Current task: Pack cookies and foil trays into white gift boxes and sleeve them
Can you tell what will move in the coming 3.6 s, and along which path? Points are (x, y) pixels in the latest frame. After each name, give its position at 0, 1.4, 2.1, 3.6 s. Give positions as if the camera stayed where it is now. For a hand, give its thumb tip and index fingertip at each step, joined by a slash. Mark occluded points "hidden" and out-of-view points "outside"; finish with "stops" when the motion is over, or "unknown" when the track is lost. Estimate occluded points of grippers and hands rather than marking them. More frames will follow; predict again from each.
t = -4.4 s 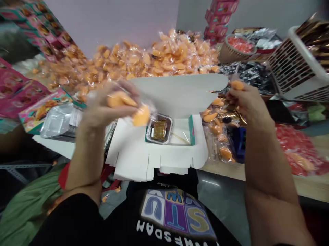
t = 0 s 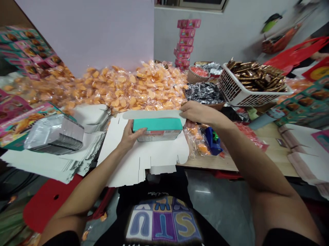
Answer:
teal and white gift box: (157, 127) (156, 128) (158, 128) (168, 134)
left hand: (146, 128)/(142, 117) (139, 123)/(140, 119) (149, 126)/(150, 123) (172, 136)/(175, 134)
right hand: (182, 118)/(183, 124) (174, 129)/(167, 121) (174, 125)/(164, 121) (218, 148)/(224, 155)

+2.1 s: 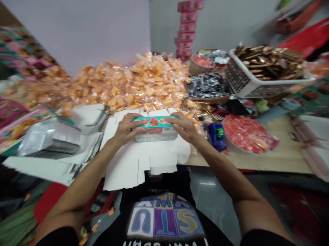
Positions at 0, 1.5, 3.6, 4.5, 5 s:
teal and white gift box: (155, 127) (166, 134) (173, 134) (164, 135) (170, 135)
left hand: (144, 127)/(146, 122) (169, 135)/(173, 133) (167, 141)/(165, 129) (145, 144)/(154, 139) (162, 140)/(157, 136)
right hand: (172, 124)/(161, 120) (221, 144)/(227, 151) unknown

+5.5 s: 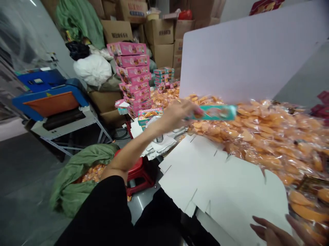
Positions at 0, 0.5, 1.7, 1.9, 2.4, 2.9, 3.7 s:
teal and white gift box: (210, 113) (152, 110) stops
teal and white gift box: (224, 188) (224, 188) (256, 177) (244, 198) (220, 172) (252, 185) (252, 172)
left hand: (190, 117)/(197, 113) (148, 111)/(146, 106) (183, 146)/(182, 138) (193, 170)/(198, 159) (209, 182)/(207, 171) (205, 163)/(200, 159) (202, 175)/(203, 174)

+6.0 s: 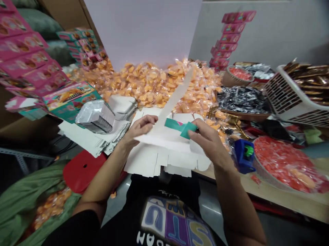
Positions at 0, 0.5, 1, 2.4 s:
teal and white gift box: (170, 130) (169, 125) (162, 116) (170, 126)
left hand: (154, 122)/(153, 124) (154, 137)/(156, 123) (151, 121)/(139, 111) unknown
right hand: (186, 131)/(192, 136) (179, 133)/(182, 129) (151, 152)/(145, 127) (194, 128)/(193, 122)

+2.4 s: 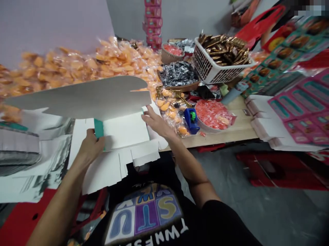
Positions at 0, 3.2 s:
teal and white gift box: (117, 123) (124, 114)
right hand: (143, 116)/(140, 110) (211, 107)/(210, 108)

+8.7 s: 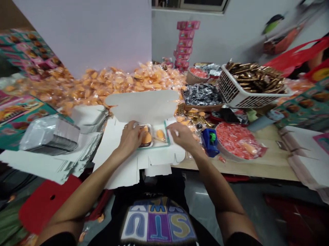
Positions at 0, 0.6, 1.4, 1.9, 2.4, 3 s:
teal and white gift box: (148, 122) (148, 122) (148, 122) (148, 124) (145, 138) (151, 127)
foil tray: (144, 135) (144, 135) (144, 135) (144, 135) (137, 142) hidden
bunch of wrapped orange cookies: (146, 134) (145, 133) (143, 135) (143, 135) (139, 141) hidden
wrapped orange cookie: (160, 135) (160, 135) (160, 135) (160, 135) (158, 143) hidden
gold sachets: hidden (184, 112) (154, 132) (154, 132) (151, 141) hidden
left hand: (143, 131)/(143, 130) (147, 150)/(150, 138) (121, 122)/(108, 108) (129, 119)/(131, 116) (128, 133)/(132, 125) (136, 135)/(134, 124)
right hand: (170, 128)/(165, 130) (184, 115)/(185, 109) (166, 130)/(159, 128) unknown

